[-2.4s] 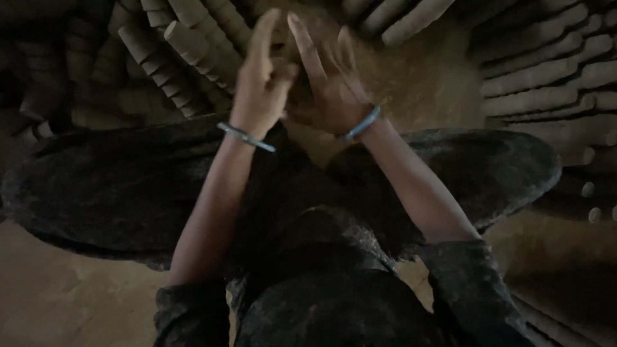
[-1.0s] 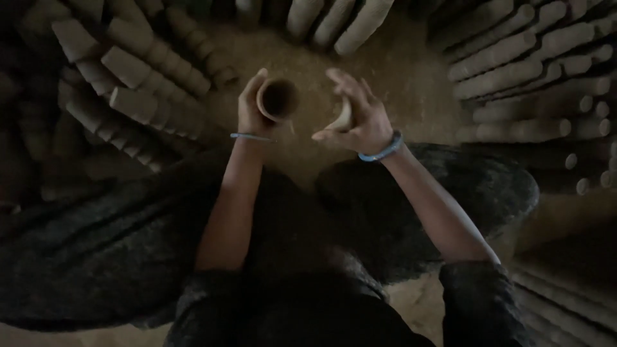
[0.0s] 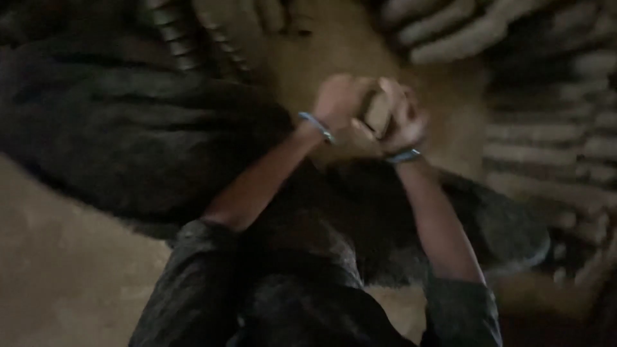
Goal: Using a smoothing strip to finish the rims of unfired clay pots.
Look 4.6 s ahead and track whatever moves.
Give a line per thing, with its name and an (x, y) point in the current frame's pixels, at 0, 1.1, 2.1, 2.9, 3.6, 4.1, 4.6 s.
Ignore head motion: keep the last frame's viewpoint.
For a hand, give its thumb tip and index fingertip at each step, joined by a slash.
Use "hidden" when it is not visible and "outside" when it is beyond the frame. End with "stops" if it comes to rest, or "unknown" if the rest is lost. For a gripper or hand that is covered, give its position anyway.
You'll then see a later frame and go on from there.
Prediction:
tan smoothing strip: (379, 114) (392, 122) (445, 135) (394, 113) (395, 122) (464, 122) (477, 140)
small unfired clay cup: (362, 101) (358, 108) (364, 90) (368, 117) (359, 115) (368, 96) (318, 106)
left hand: (369, 88)/(372, 84) (367, 101)/(361, 104) (361, 65)/(368, 78) (374, 101)/(374, 114) (368, 125)/(371, 117) (371, 79)/(369, 83) (323, 116)/(321, 108)
right hand: (415, 105)/(397, 86) (378, 116)/(398, 94) (489, 127)/(429, 97) (383, 103)/(397, 86) (377, 115)/(398, 90) (511, 116)/(467, 77) (540, 137)/(489, 85)

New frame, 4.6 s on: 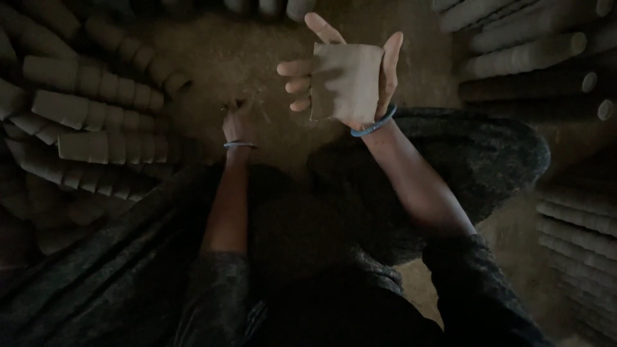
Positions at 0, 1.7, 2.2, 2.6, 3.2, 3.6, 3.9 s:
tan smoothing strip: (345, 82) (297, 76) (307, 60) (329, 72) (342, 73) (342, 79) (339, 82)
small unfired clay cup: (239, 108) (179, 162) stops
right hand: (405, 28)/(307, 19) (282, 94)/(279, 58) (292, 77)/(287, 43) (311, 88)/(312, 54) (323, 86)/(323, 53) (322, 90)/(322, 56) (317, 92)/(315, 59)

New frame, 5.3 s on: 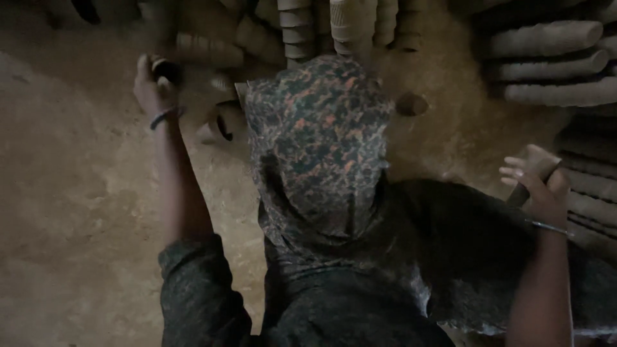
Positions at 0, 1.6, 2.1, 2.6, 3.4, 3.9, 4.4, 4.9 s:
tan smoothing strip: (535, 169) (531, 194) (564, 177) (570, 177) (571, 184) (570, 154) (578, 186) (586, 190)
small unfired clay cup: hidden hidden hidden hidden hidden (93, 140) (123, 128) (223, 146)
left hand: (151, 62)/(153, 55) (135, 11)/outside outside/(66, 8) unknown
right hand: (519, 172)/(528, 148) (508, 188)/(525, 160) (527, 181)/(557, 151) (537, 178)/(581, 133) (527, 185)/(576, 131) (529, 179)/(556, 131) (532, 206)/(558, 151) (542, 206)/(569, 152)

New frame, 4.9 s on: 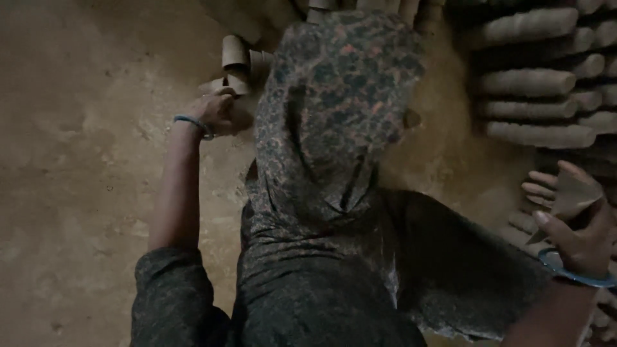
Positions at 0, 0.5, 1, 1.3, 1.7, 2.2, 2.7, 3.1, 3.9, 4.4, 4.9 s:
tan smoothing strip: (574, 198) (577, 215) outside outside (585, 236) (561, 221) (471, 190) (496, 197) (489, 193) (477, 185) (483, 174)
small unfired clay cup: (236, 118) (199, 132) (274, 132) (311, 132) (363, 132) (374, 131) (504, 146) (444, 146) (468, 173) (451, 163) (469, 158)
ribbed unfired clay cup: (216, 89) (185, 98) hidden hidden hidden hidden hidden hidden hidden hidden hidden
small unfired clay cup: hidden hidden hidden hidden hidden (366, 161) (421, 176) stops
left hand: (237, 130)/(231, 103) (196, 133)/(197, 112) (169, 65)/(159, 64) unknown
right hand: (535, 209)/(563, 164) (540, 221)/(570, 183) (571, 232)/outside (571, 219)/outside (545, 230)/(605, 199) (528, 224)/(579, 189) (463, 195)/(472, 166) (470, 192)/(529, 157) (476, 175)/(522, 158) (483, 171)/(489, 146) (481, 156)/(478, 144)

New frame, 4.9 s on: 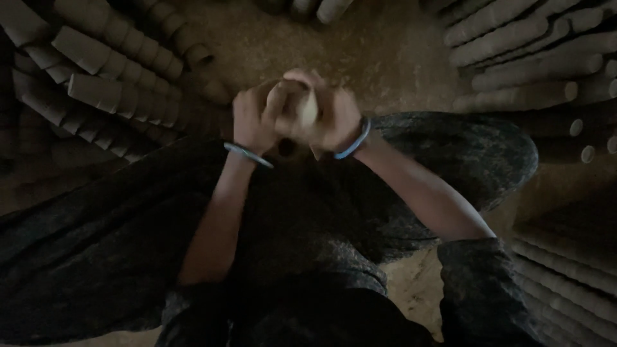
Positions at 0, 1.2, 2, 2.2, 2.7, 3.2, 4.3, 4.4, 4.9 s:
tan smoothing strip: (308, 108) (307, 120) (377, 73) (370, 79) (375, 79) (382, 77) (353, 73) (351, 76) (308, 111)
small unfired clay cup: (289, 106) (296, 116) (262, 77) (251, 83) (259, 81) (263, 86) (277, 76) (277, 76) hidden
ribbed unfired clay cup: hidden hidden (274, 114) (274, 114) (274, 114) (274, 114) (267, 115) (268, 115) (279, 77)
left hand: (277, 93)/(280, 95) (283, 95)/(283, 100) (235, 61)/(244, 65) (253, 86)/(245, 74) (255, 103)/(249, 75) (259, 105)/(243, 74) (274, 121)/(264, 111) (275, 117)/(268, 107) (263, 72)/(276, 54)
right hand: (278, 109)/(284, 86) (281, 132)/(288, 85) (389, 46)/(349, 40) (376, 54)/(345, 44) (380, 67)/(348, 46) (383, 71)/(355, 48) (344, 80)/(332, 51) (332, 85)/(329, 52) (285, 134)/(294, 66)

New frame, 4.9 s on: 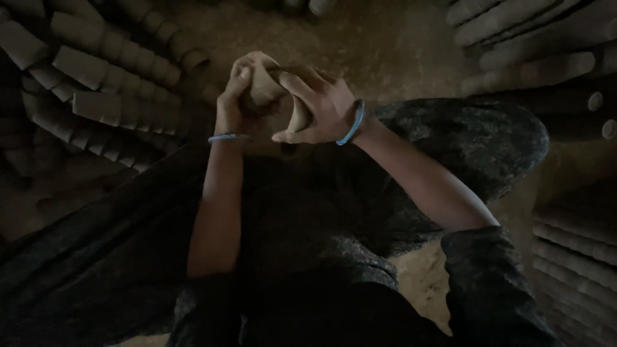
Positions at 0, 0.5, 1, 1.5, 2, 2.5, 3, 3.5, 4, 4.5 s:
tan smoothing strip: (298, 111) (291, 110) (286, 125) (295, 124) (197, 204) (296, 189) (288, 164) (272, 174) (324, 130) (279, 141)
ribbed unfired clay cup: (260, 81) (273, 103) (271, 115) (281, 110) (149, 187) (277, 209) (252, 150) (240, 147) (268, 96) (262, 115)
left hand: (250, 75)/(262, 55) (266, 93)/(264, 93) (264, 103)/(265, 93) (271, 94)/(274, 74) (170, 171)/(191, 154) (248, 185)/(269, 176) (212, 161)/(200, 149) (179, 124)/(183, 159) (177, 72)/(207, 113) (206, 59)/(221, 81)
right hand: (277, 135)/(278, 66) (263, 127)/(269, 75) (259, 141)/(264, 85) (269, 127)/(279, 68) (176, 240)/(140, 130) (286, 257)/(255, 190) (265, 166)/(206, 148) (226, 190)/(198, 115) (262, 194)/(217, 57) (230, 193)/(210, 56)

